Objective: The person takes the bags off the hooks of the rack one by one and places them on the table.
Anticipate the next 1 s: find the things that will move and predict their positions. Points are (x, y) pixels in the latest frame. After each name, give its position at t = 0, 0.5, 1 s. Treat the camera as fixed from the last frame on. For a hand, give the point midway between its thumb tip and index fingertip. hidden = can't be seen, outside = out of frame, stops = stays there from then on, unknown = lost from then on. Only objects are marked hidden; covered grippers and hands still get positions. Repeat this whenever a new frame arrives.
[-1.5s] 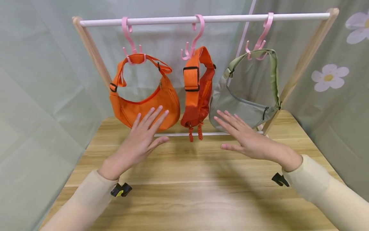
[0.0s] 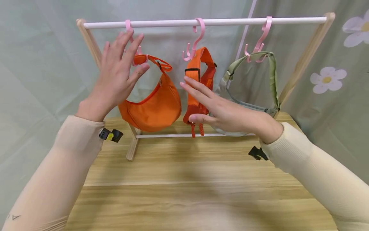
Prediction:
left hand: (138, 51) (129, 25) (129, 26)
right hand: (179, 102) (164, 87) (145, 71)

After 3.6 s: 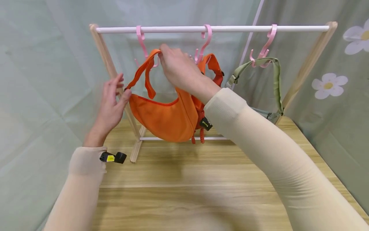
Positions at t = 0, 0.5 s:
orange crescent shoulder bag: (165, 119) (143, 119)
left hand: (121, 80) (103, 89)
right hand: (154, 58) (157, 71)

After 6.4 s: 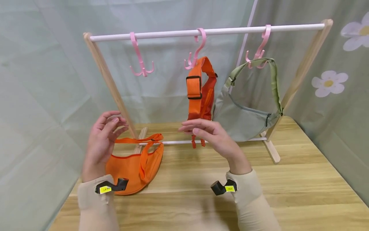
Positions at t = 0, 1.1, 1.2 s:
left hand: (113, 116) (150, 98) (153, 96)
right hand: (181, 128) (219, 69) (220, 62)

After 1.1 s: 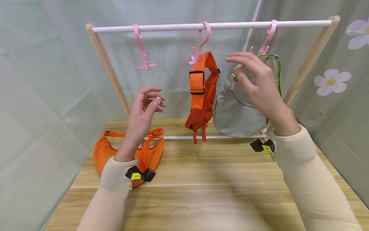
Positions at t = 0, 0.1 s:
right hand: (224, 64) (224, 57)

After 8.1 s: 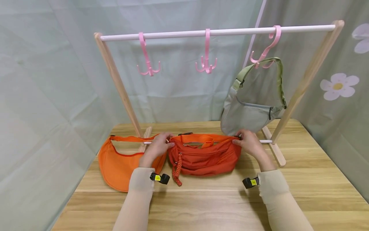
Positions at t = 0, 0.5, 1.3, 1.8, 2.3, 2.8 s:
left hand: (168, 141) (168, 143) (174, 131) (173, 124) (177, 125) (186, 122)
right hand: (229, 140) (228, 143) (240, 129) (248, 122) (251, 117) (274, 87)

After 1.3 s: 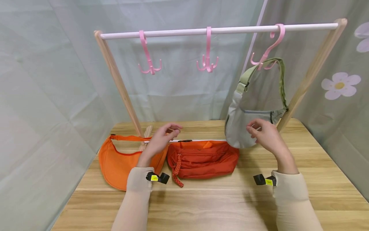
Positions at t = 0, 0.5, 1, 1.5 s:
left hand: (174, 130) (174, 123) (177, 124) (187, 121)
right hand: (241, 129) (249, 121) (252, 116) (275, 86)

